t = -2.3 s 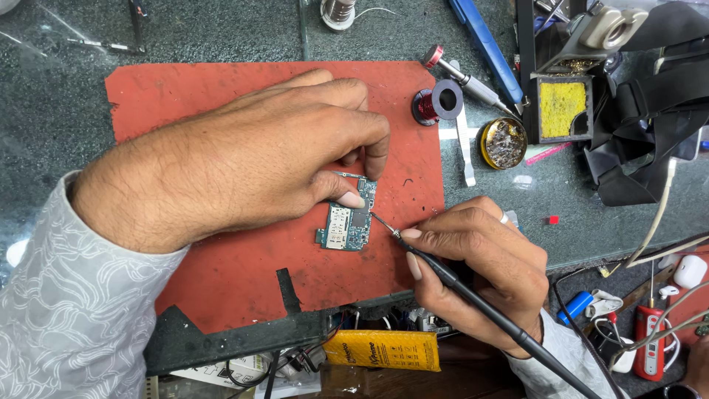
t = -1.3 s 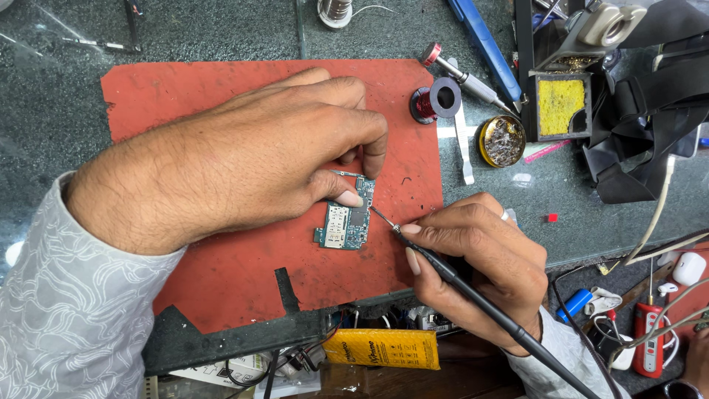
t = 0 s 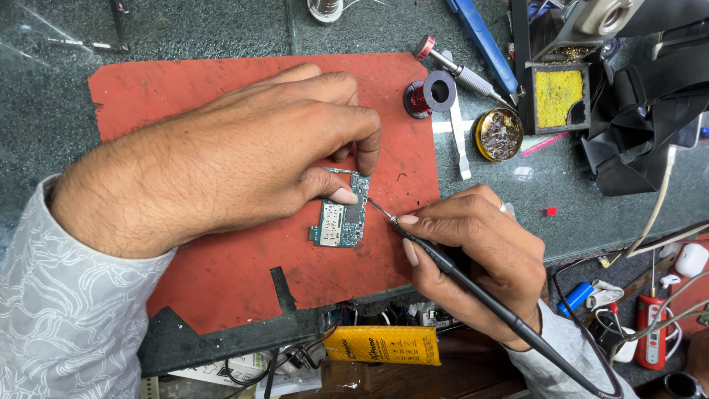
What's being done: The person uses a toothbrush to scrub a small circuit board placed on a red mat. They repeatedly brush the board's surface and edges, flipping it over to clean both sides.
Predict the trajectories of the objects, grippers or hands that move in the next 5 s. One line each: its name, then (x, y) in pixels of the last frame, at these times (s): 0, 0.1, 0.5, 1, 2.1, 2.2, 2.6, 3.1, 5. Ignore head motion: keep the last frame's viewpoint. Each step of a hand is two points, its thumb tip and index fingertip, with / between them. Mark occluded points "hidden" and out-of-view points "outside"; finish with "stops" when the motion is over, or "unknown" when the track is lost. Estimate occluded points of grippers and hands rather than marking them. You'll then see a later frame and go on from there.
small green circuit board: (343, 214) (344, 213) (343, 214) (344, 213) (348, 197) (343, 199) (351, 171) (338, 154) (313, 213)
black soldering iron: (483, 296) (483, 295) (482, 293) (484, 290) outside outside (695, 66) hidden (706, 82)
left hand: (353, 195)/(354, 169) (353, 195)/(355, 169) (353, 198)/(355, 171) (356, 199)/(354, 168) (322, 219)/(378, 164) (329, 223)/(376, 164) (354, 210)/(334, 127) (323, 172)/(335, 114) (319, 212)/(315, 137)
right hand: (408, 246)/(412, 223) (410, 246)/(413, 223) (407, 239)/(413, 216) (409, 236)/(415, 215) (705, 72)/(687, 82) (671, 33)/(662, 43) (599, 31)/(669, 11) (650, 308)/(662, 315) (652, 292)/(660, 280)

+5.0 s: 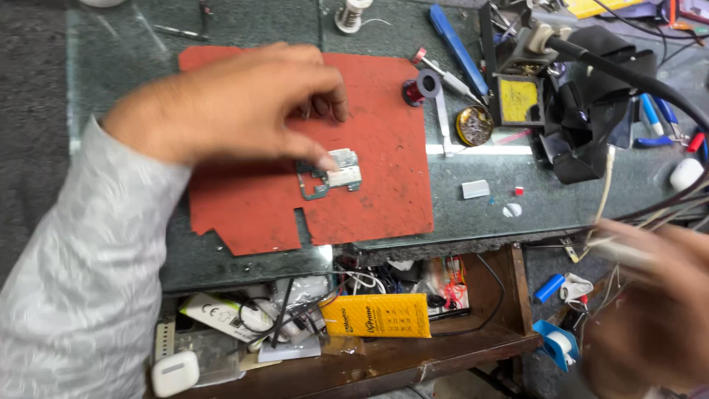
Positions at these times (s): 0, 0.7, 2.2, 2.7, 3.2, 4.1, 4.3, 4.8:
white and yellow toothbrush: (626, 253) (376, 170) (410, 165) (397, 179) (398, 168) (392, 176) (377, 199) (373, 191)
left hand: (335, 171)/(333, 117) (316, 213)/(316, 124) (306, 191)/(323, 144) (324, 178)/(326, 149) (323, 176)/(329, 151) (323, 175)/(326, 152) (318, 173)/(323, 152) (315, 177)/(321, 154)
right hand: (625, 270)/(628, 257) (390, 178)/(374, 169) (437, 182)/(405, 151) (414, 183)/(394, 163) (412, 172)/(419, 166) (404, 177)/(412, 175) (399, 186)/(405, 183) (391, 183)/(399, 178)

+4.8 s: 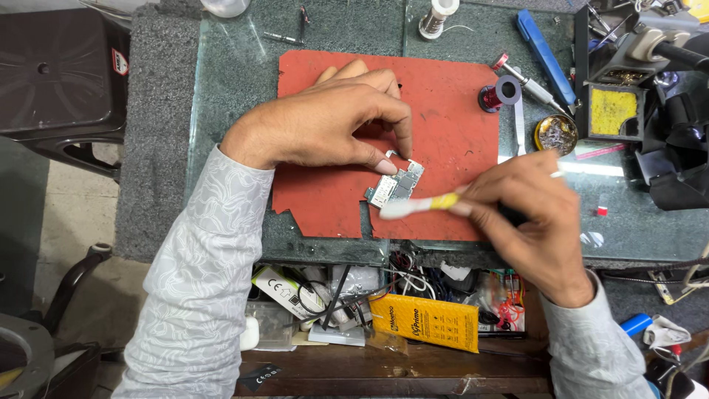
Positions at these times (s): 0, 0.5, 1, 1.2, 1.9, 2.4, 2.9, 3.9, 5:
small green circuit board: (395, 183) (396, 186) (402, 191) (404, 192) (410, 187) (410, 188) (410, 191) (409, 185) (404, 187)
white and yellow toothbrush: (444, 202) (452, 190) (469, 185) (475, 182) (460, 203) (466, 198) (480, 183) (467, 191) (473, 181)
left hand: (388, 182)/(397, 160) (388, 180)/(395, 159) (398, 180)/(402, 161) stops
right hand: (465, 196)/(475, 192) (466, 195)/(473, 189) (481, 198)/(486, 195) (482, 198)/(487, 195) (483, 198)/(487, 193) (480, 200)/(489, 195) (484, 195)/(494, 191) (481, 194)/(491, 189) (485, 190)/(491, 188)

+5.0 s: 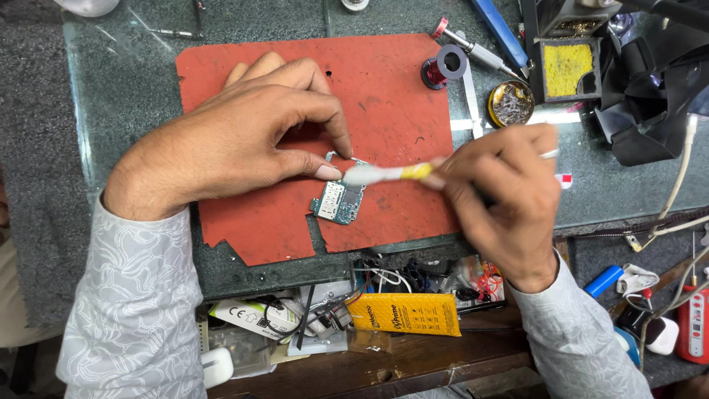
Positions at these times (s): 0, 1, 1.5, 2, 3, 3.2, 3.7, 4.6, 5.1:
white and yellow toothbrush: (417, 172) (405, 188) (409, 178) (377, 210) (373, 211) (386, 195) (378, 205) (399, 187) (384, 208)
right hand: (431, 180)/(436, 178) (434, 185)/(436, 190) (423, 182)/(429, 179) (404, 202)/(403, 200) (398, 206)/(397, 205) (405, 197)/(406, 195) (407, 200)/(406, 192) (409, 193)/(422, 186) (404, 202)/(414, 196)

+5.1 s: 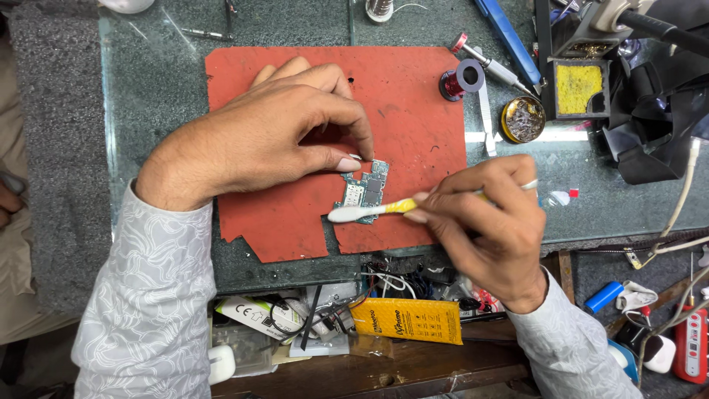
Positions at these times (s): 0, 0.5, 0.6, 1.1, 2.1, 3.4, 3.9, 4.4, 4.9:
white and yellow toothbrush: (401, 206) (410, 198) (413, 189) (400, 211) (408, 210) (434, 179) (437, 177) (436, 177) (424, 194)
right hand: (421, 202)/(432, 196) (425, 198)/(436, 197) (429, 198)/(438, 198) (426, 199)/(434, 199) (431, 199)/(441, 197) (445, 187)/(458, 184) (445, 186)/(461, 181) (443, 185)/(459, 180) (435, 199)/(450, 190)

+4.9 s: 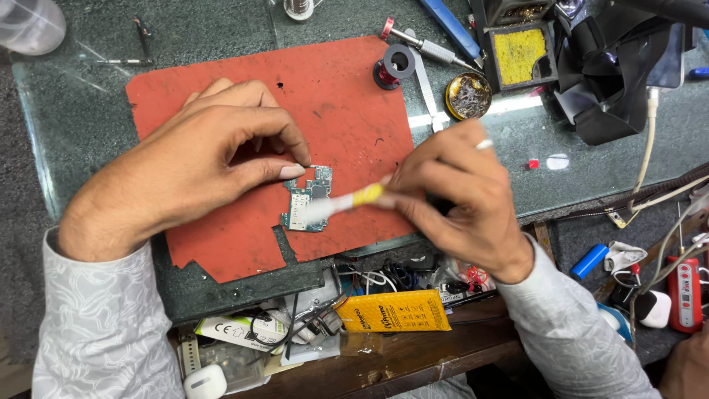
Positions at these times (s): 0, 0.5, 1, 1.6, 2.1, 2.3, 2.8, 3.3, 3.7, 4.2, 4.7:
small green circuit board: (308, 199) (308, 200) (307, 200) (307, 194) (300, 189) (294, 204) (294, 203) (296, 174) (300, 180) (295, 173) (298, 168)
white and yellow toothbrush: (368, 195) (382, 165) (368, 187) (392, 148) (389, 148) (392, 144) (395, 142) (400, 144) (360, 181) (337, 211) (333, 214)
left hand: (298, 178)/(296, 161) (294, 180)/(297, 165) (293, 177)/(296, 164) (299, 225)/(291, 150) (307, 233)/(286, 178) (302, 256)/(299, 169) (297, 209)/(291, 165) (274, 187)/(268, 155) (282, 215)/(255, 171) (298, 219)/(260, 166) (295, 212)/(258, 166)
right hand: (381, 199)/(393, 188) (396, 170)/(407, 165) (383, 194)/(393, 190) (406, 154)/(414, 146) (406, 150)/(412, 146) (410, 148)/(416, 141) (415, 148)/(423, 144) (423, 147)/(426, 145) (384, 200)/(378, 178) (368, 253)/(336, 204) (357, 254)/(323, 202)

